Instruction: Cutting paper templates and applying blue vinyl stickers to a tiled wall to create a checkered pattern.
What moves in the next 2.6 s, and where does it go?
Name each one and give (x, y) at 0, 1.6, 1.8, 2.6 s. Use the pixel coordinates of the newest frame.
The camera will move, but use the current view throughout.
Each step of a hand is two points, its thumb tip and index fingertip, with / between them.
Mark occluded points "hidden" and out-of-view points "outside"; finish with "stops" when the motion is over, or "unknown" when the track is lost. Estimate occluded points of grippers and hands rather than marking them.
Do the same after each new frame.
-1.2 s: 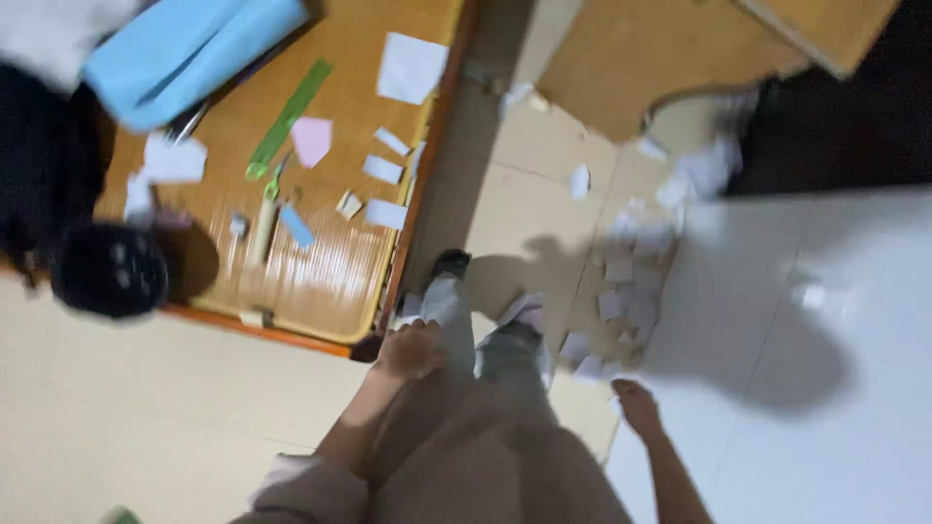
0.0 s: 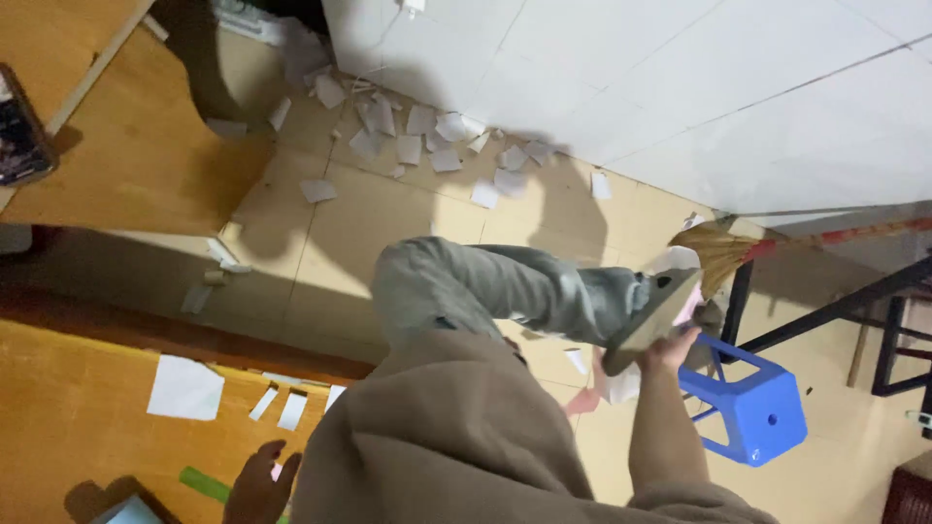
white and pink paper sheet: (679, 301) (624, 204) (606, 201) (509, 199)
left hand: (297, 453)/(284, 441) (590, 224)/(584, 213) (576, 242)/(559, 235) (384, 341)/(385, 354)
right hand: (683, 317)/(639, 323) (603, 312)/(586, 303) (627, 312)/(624, 308) (393, 190)/(410, 195)

